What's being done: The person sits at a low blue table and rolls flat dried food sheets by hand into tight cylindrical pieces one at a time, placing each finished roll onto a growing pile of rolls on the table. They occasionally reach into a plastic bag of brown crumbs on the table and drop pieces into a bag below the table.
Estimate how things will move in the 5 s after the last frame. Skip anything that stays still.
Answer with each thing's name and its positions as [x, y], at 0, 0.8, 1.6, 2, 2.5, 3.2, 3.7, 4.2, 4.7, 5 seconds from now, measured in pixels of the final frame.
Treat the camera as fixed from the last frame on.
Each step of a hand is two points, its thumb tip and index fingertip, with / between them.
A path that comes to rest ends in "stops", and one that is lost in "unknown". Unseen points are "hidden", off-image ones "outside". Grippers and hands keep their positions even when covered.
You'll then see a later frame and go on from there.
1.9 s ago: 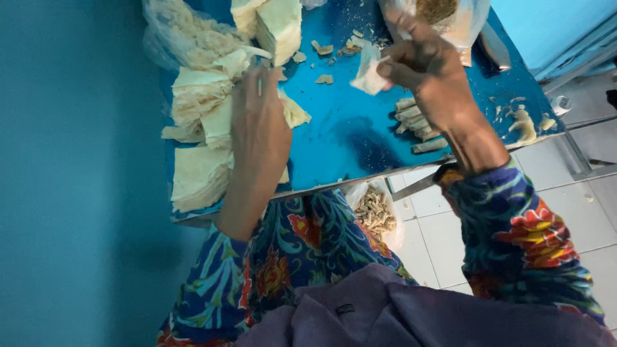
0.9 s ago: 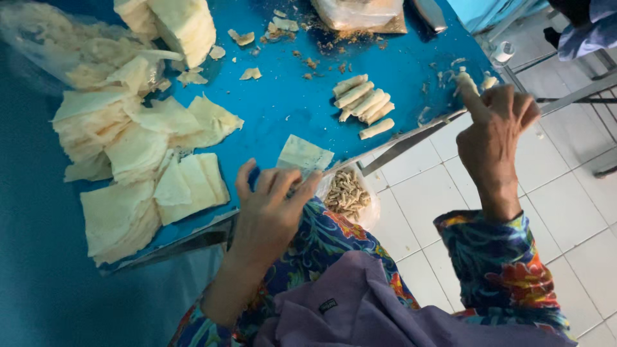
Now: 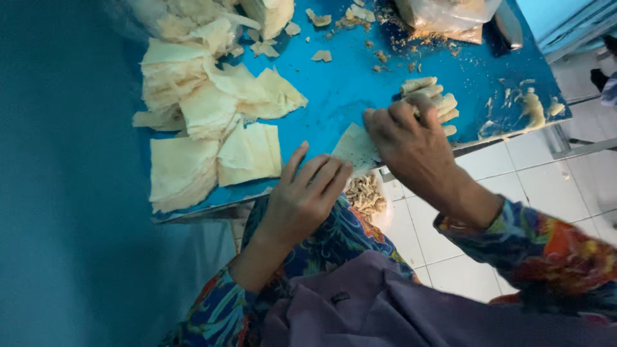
small torn pastry scrap: hidden hidden hidden hidden hidden [278, 27] [321, 81] [331, 90] stops
torn pale pastry piece: hidden hidden [286, 45] [307, 38] [292, 99] stops
left hand: [337, 182]/[346, 163] [351, 177]/[356, 161] [274, 15]/[269, 19] outside/[222, 19] [300, 139]/[284, 117] [266, 54]/[245, 33] [309, 89]/[296, 64] [309, 85]/[306, 78] [325, 92]/[317, 84] [325, 94]/[318, 91]
right hand: [385, 137]/[371, 120] [267, 57]/[259, 22] [283, 20]/outside [281, 6]/outside [256, 22]/outside [282, 6]/outside [332, 81]/outside [336, 91]/[325, 5] [341, 95]/[331, 12] [339, 85]/[341, 7]

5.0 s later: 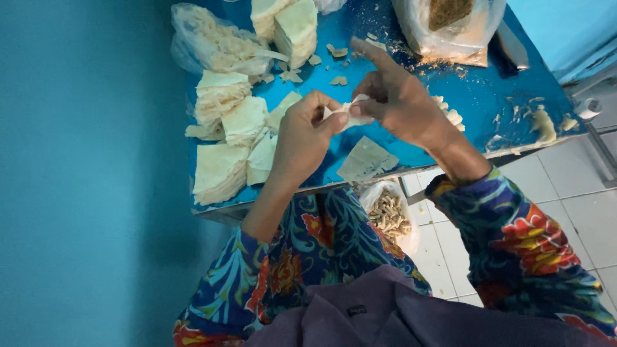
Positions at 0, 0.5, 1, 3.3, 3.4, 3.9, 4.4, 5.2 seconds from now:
small torn pastry scrap: [349, 113] [360, 165] [367, 162] [374, 169] [374, 169] hidden hidden hidden
left hand: [344, 114]/[338, 111] [271, 67]/[270, 54] [350, 185]/[357, 170] [358, 179]/[351, 170] [357, 184]/[352, 169] [357, 176]/[356, 171] [364, 179]/[360, 170] [368, 189]/[369, 173]
right hand: [356, 106]/[358, 41] [359, 166]/[347, 102] [367, 176]/[358, 100] [449, 27]/[444, 21] [428, 59]/[427, 33] [386, 169]/[372, 120] [401, 164]/[394, 111] [399, 166]/[392, 109]

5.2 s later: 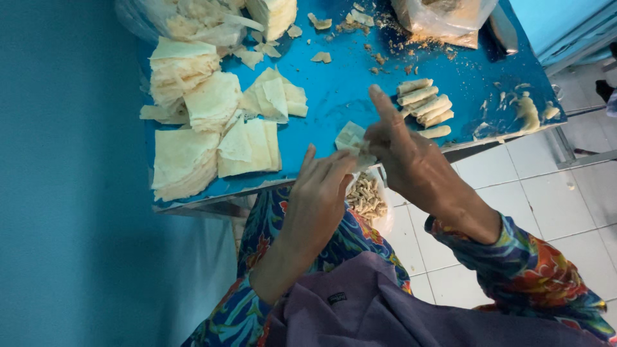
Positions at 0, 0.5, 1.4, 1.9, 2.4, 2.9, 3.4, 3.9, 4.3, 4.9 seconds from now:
thin square pastry sheet: [354, 144] [352, 139] [352, 143] [348, 135] [351, 141] [343, 129] [395, 95] hidden hidden hidden
thin pale pastry sheet: hidden hidden hidden hidden [266, 97] [266, 97] [270, 90] [285, 76] [346, 137] [358, 149]
left hand: [350, 176]/[352, 160] [343, 156]/[346, 150] [340, 141]/[342, 142] [338, 145]/[333, 143] [333, 163]/[336, 149] [348, 144]/[331, 107] [260, 104]/[259, 117] [276, 64]/[274, 74] [339, 116]/[333, 130] [352, 141]/[355, 143]
right hand: [381, 153]/[378, 92] [369, 162]/[363, 104] [359, 142]/[349, 68] [363, 145]/[353, 97] [376, 154]/[356, 113] [368, 152]/[349, 110] [397, 108]/[418, 49] [425, 99]/[422, 34] [361, 127]/[391, 51] [378, 127]/[376, 67]

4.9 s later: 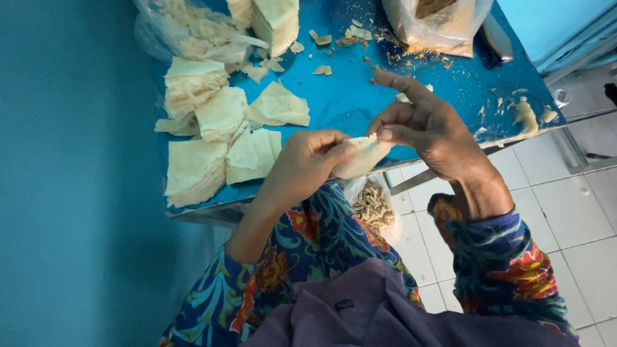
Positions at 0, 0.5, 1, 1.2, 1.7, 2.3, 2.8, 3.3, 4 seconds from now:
thin pale pastry sheet: [361, 156] [343, 136] [352, 150] stops
left hand: [354, 149]/[357, 150] [335, 142]/[338, 134] [339, 172]/[334, 153] [339, 182]/[332, 163] [336, 189]/[341, 169] [344, 192]/[355, 168] [347, 191]/[356, 168] [345, 190]/[356, 167] [338, 186]/[350, 167]
right hand: [379, 134]/[376, 77] [366, 126]/[380, 55] [530, 142]/[512, 110] [542, 168]/[516, 135] [533, 152]/[501, 136] [374, 156]/[346, 132] [399, 170]/[358, 151] [392, 154]/[364, 140] [409, 172]/[381, 149]

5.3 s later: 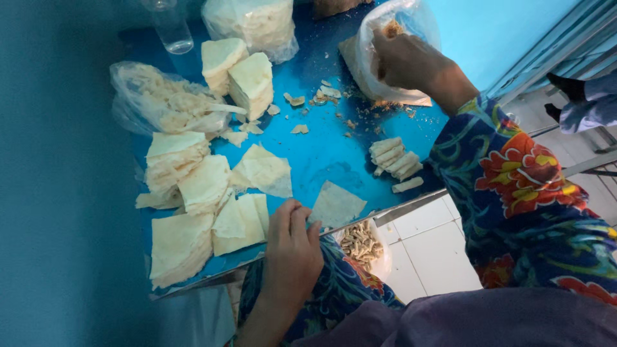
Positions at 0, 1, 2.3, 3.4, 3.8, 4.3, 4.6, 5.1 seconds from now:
thin pale pastry sheet: [336, 205] [336, 205] [341, 198] [339, 194] [335, 186] [332, 191] [329, 186] [332, 191]
left hand: [318, 225]/[308, 212] [322, 211]/[313, 208] [330, 213]/[330, 196] [329, 197]/[330, 189] [328, 206]/[329, 196] [327, 189]/[322, 182] [321, 198]/[322, 183] [330, 216]/[318, 190]
right hand: [359, 71]/[351, 20] [340, 204]/[337, 194] [368, 192]/[354, 159] [342, 191]/[319, 144] [353, 199]/[340, 168] [346, 189]/[333, 150] [343, 190]/[334, 160] [360, 212]/[343, 182]

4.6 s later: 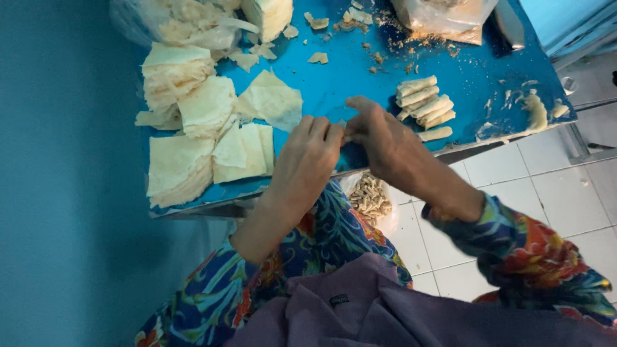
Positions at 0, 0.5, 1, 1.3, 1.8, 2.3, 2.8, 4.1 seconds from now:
bunch of pastry rolls: [424, 102] [424, 102] [424, 102] [424, 102] [423, 107] [440, 94] [444, 83] [420, 220]
left hand: [333, 145]/[337, 129] [340, 165]/[331, 136] [292, 115]/[288, 104] [397, 133]/[385, 76] [408, 144]/[400, 83] [431, 109]/[427, 58] [438, 98]/[426, 55] [451, 251]/[463, 238]
right hand: [358, 138]/[352, 102] [373, 164]/[359, 128] [352, 124]/[345, 75] [449, 119]/[467, 70] [430, 139]/[458, 82] [431, 121]/[467, 75] [492, 73]/[469, 46] [449, 207]/[432, 191]

